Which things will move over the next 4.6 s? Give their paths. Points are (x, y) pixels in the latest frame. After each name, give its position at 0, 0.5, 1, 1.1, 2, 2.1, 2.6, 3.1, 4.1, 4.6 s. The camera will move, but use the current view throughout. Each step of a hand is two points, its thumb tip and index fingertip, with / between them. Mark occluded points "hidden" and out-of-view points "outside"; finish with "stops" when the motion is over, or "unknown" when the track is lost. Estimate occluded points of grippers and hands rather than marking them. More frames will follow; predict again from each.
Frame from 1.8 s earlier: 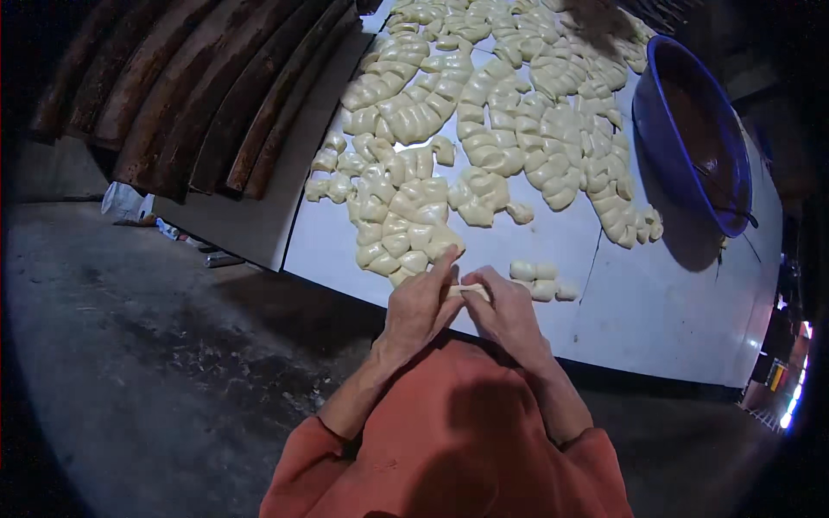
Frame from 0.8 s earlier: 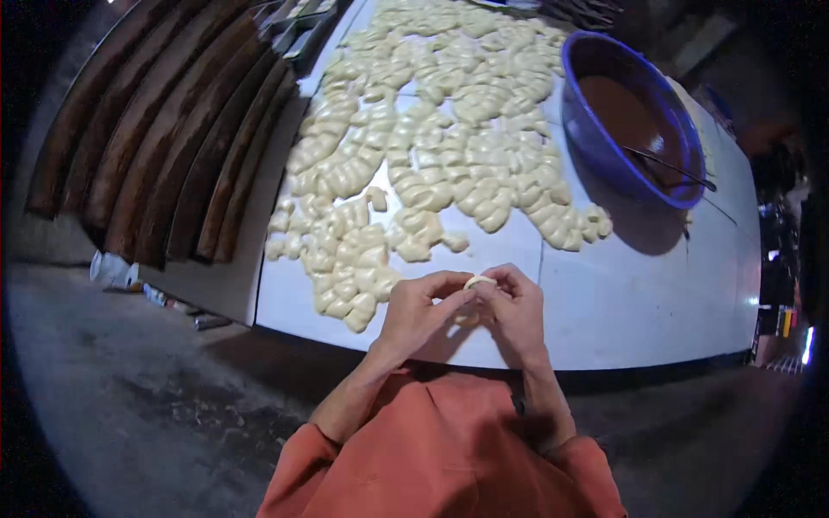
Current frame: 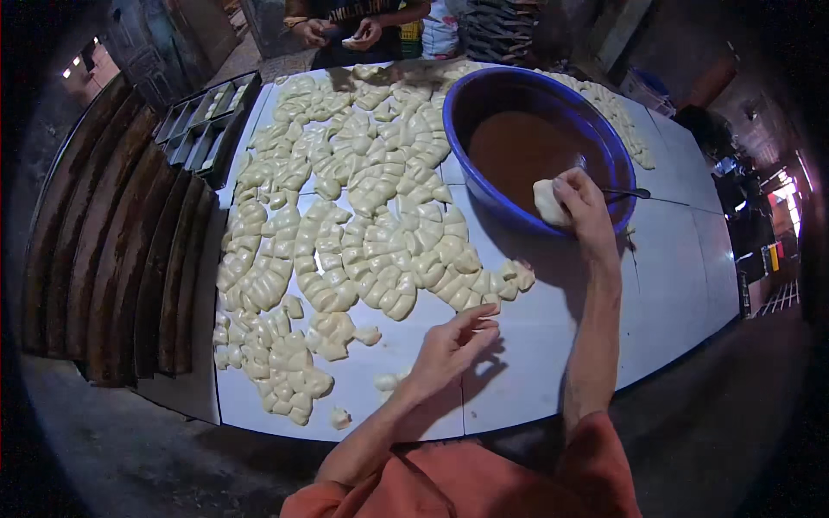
pale dough piece: (551, 202) (548, 206) (461, 291) (448, 294) (424, 313) (426, 317) (442, 318) (432, 349) (426, 373) (426, 373)
left hand: (492, 333)/(491, 308) (481, 324)/(481, 309) (435, 289)/(446, 283) (427, 293)/(431, 286) (416, 294)/(423, 288) (417, 297)/(423, 291) (438, 325)/(446, 307) (427, 336)/(432, 333) (296, 392)/(289, 374) (312, 397)/(303, 388)
right hand: (558, 182)/(555, 189) (543, 180)/(543, 186) (477, 280)/(475, 271) (450, 311)/(455, 276) (431, 325)/(430, 306) (429, 334)/(425, 311) (453, 305)/(455, 305) (437, 359)/(439, 340) (385, 425)/(379, 397) (318, 380)/(327, 364)

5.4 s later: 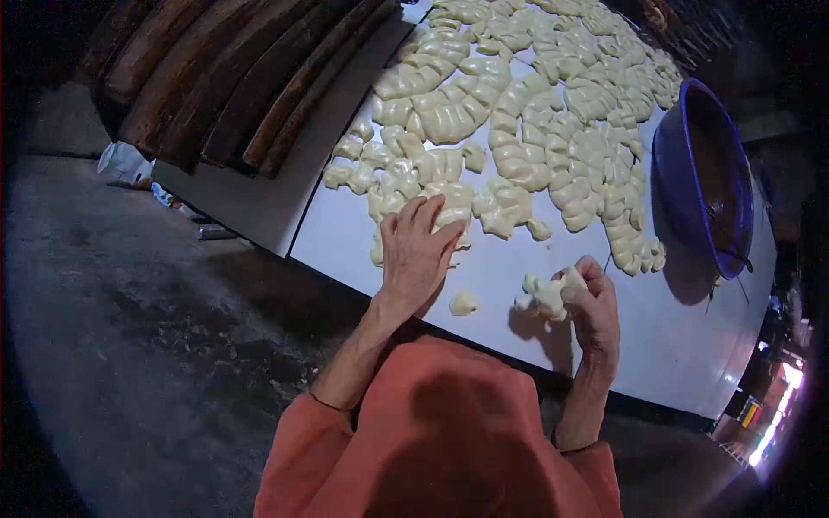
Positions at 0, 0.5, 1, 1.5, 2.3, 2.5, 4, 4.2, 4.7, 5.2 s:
pale dough piece: (552, 293) (513, 250) (514, 252) (522, 261) (615, 267) (641, 284) (631, 248) (617, 243) (624, 252) (620, 279)
left hand: (456, 242)/(458, 224) (484, 254)/(487, 241) (503, 275)/(510, 212) (488, 268)/(491, 256) (600, 269)/(595, 239) (648, 311)/(653, 250) (612, 236)/(611, 231) (617, 247)/(611, 234) (631, 255)/(626, 245) (622, 278)/(621, 270)
right hand: (563, 293)/(567, 266) (536, 252)/(537, 241) (506, 263)/(506, 244) (506, 271)/(509, 259) (613, 270)/(620, 258) (631, 288)/(636, 262) (629, 262)/(647, 236) (609, 261)/(622, 244) (615, 271)/(629, 251) (624, 276)/(631, 270)

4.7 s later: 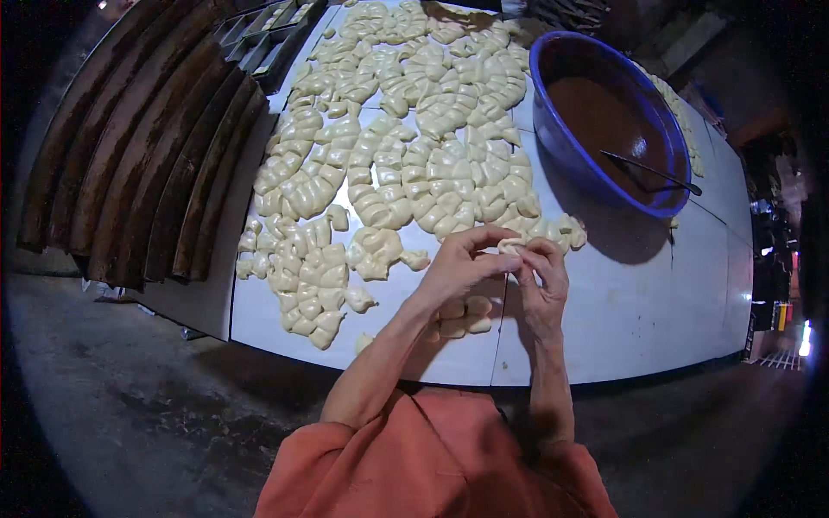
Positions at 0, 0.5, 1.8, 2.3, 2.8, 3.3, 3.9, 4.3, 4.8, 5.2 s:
pale dough piece: (513, 247) (521, 276) (505, 320) stops
pale dough piece: hidden hidden (402, 303) (443, 294) (523, 265) (547, 240) (572, 213) (520, 223) (525, 233) (518, 243)
left hand: (513, 249)/(514, 240) (515, 275)/(520, 266) (348, 325)/(341, 307) (426, 306)/(428, 281) (547, 297)/(531, 238) (529, 284)/(528, 267) (554, 219)/(567, 216) (498, 217)/(504, 214) (513, 205)/(517, 206) (510, 213)/(512, 218)
right hand: (508, 270)/(517, 244) (521, 272)/(531, 262) (403, 299)/(394, 289) (441, 300)/(449, 286) (542, 241)/(541, 232) (586, 177)/(586, 179) (590, 186)/(583, 181) (514, 239)/(530, 206) (527, 219)/(521, 214) (514, 255)/(514, 231)

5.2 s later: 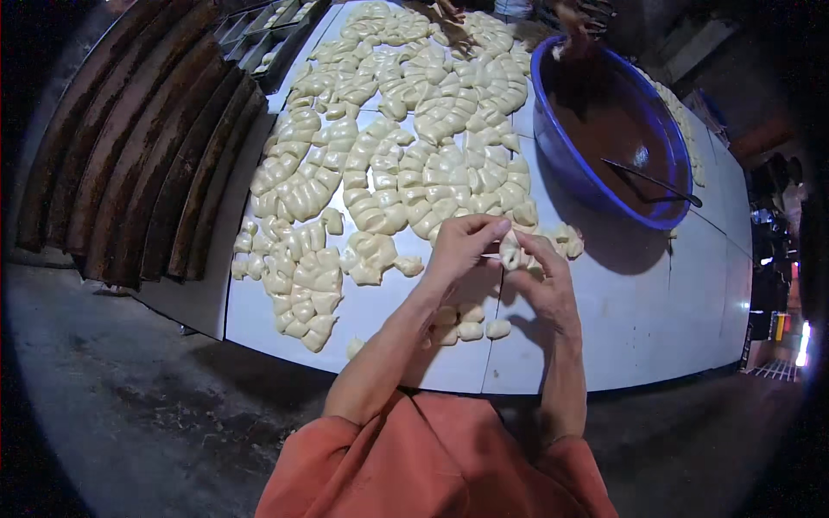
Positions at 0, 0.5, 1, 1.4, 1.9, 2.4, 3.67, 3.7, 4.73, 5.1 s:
pale dough piece: (513, 253) (524, 269) (500, 291) (497, 313) hidden hidden hidden hidden hidden hidden
cluster of small dough rolls: (460, 325) (460, 325) (460, 325) (471, 322) (454, 326) (451, 322) hidden hidden (56, 161) (52, 165)
left hand: (506, 223)/(508, 227) (517, 261)/(525, 252) (498, 274)/(503, 272) (478, 338)/(481, 309) (436, 358)/(434, 294) (444, 333)/(446, 311) unknown
right hand: (508, 265)/(509, 241) (515, 259)/(540, 248) (508, 299)/(514, 282) (499, 334)/(503, 301) (472, 359)/(484, 295) (461, 333)/(466, 311) unknown

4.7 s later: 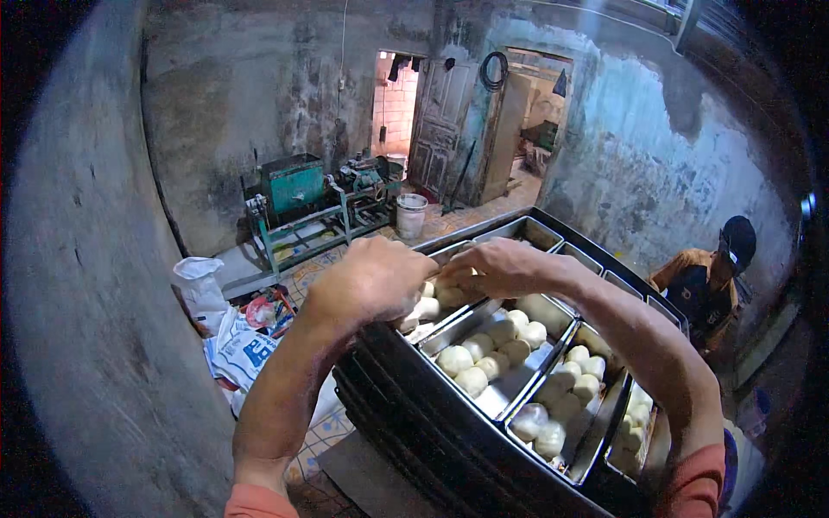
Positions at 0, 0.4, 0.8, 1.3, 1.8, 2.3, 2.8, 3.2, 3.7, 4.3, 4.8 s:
left hand: (424, 296)/(415, 284) (389, 317)/(389, 300) (355, 248)/(364, 192) outside outside outside outside outside outside outside unknown
right hand: (463, 285)/(440, 275) (524, 273)/(509, 249) (726, 417)/(735, 395) outside outside outside outside outside outside outside outside

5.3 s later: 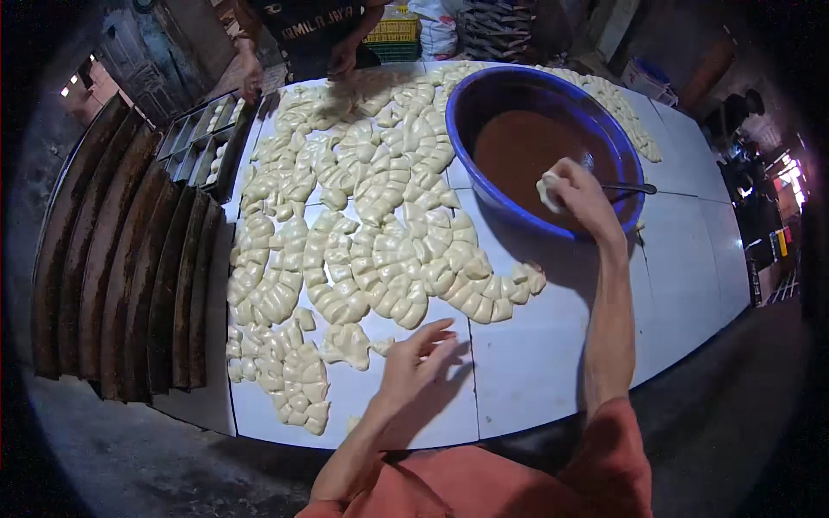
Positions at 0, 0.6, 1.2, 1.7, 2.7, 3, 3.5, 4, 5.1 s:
pale dough piece: (551, 193) (528, 220) (390, 316) (371, 327) (387, 401) stops
small dough lump: (383, 346) (383, 346) (383, 346) (383, 346) (383, 346) (386, 345) (411, 345) (380, 340) (403, 334)
left hand: (455, 346)/(451, 322) (472, 318)/(478, 304) (376, 330)/(380, 319) (361, 332)/(366, 322) (371, 390)/(378, 379) (329, 359)/(325, 343) (330, 347)/(328, 336) (352, 353)/(346, 318) (402, 374)/(384, 318)
right hand: (549, 181)/(550, 182) (529, 185)/(526, 192) (384, 342)/(382, 320) (375, 345)/(374, 331) (386, 410)/(389, 396) (387, 354)/(395, 337) (394, 357)/(406, 326) (388, 344)/(386, 333) (411, 342)/(408, 315)

